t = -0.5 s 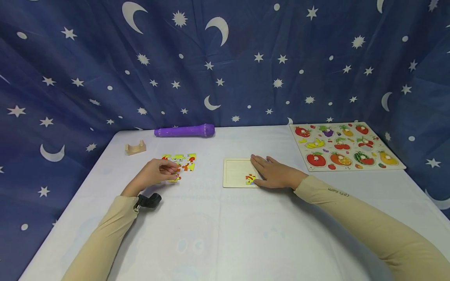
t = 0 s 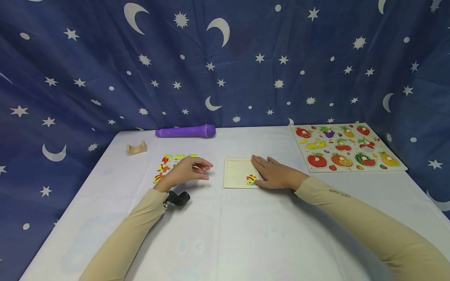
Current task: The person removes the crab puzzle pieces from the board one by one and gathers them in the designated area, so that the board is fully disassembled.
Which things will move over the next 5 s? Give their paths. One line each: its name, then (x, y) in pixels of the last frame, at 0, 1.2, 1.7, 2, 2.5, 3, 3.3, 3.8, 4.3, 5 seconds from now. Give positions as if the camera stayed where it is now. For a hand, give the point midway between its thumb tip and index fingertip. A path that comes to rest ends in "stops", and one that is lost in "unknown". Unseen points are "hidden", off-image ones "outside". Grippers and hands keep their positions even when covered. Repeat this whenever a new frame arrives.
yellow and red crab puzzle piece: (251, 180) (251, 180) (251, 179) (251, 179) (249, 178) (231, 174) (208, 166) (186, 170) (186, 176) hidden
left hand: (210, 173) (246, 181) (246, 181) (247, 181) (245, 180) (228, 176) (204, 169) (182, 172) (183, 177) unknown

